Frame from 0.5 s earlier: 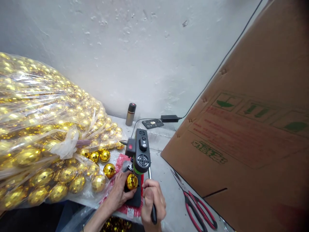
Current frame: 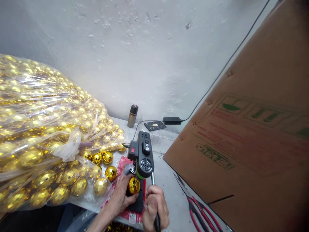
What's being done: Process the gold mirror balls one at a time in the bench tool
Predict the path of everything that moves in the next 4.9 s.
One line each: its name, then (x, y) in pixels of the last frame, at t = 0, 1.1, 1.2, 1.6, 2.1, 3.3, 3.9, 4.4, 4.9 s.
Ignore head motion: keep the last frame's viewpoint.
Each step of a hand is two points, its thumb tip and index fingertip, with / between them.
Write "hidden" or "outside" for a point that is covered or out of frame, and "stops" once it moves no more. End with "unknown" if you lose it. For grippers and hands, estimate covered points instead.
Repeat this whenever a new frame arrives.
gold mirror ball: (134, 186) (134, 185) (135, 184) (130, 209) hidden hidden hidden hidden hidden
gold mirror ball: (111, 173) (111, 173) (111, 173) (111, 173) (119, 173) (134, 185) stops
drill press lever with black grip: (156, 211) (147, 209) (150, 210) (161, 206) (161, 209) (162, 207) (156, 212) (156, 212) (152, 213)
left hand: (135, 193)/(135, 178) (136, 193)/(135, 177) (136, 192)/(135, 175) (128, 200)/(124, 178) (120, 176)/(120, 167) (136, 191)/(133, 175) stops
right hand: (152, 196)/(144, 204) (148, 200)/(140, 203) (149, 200)/(142, 205) (156, 186)/(148, 195) (155, 189)/(147, 198) (155, 188)/(148, 197) (151, 195)/(143, 203) (152, 196)/(145, 204) (151, 198)/(143, 205)

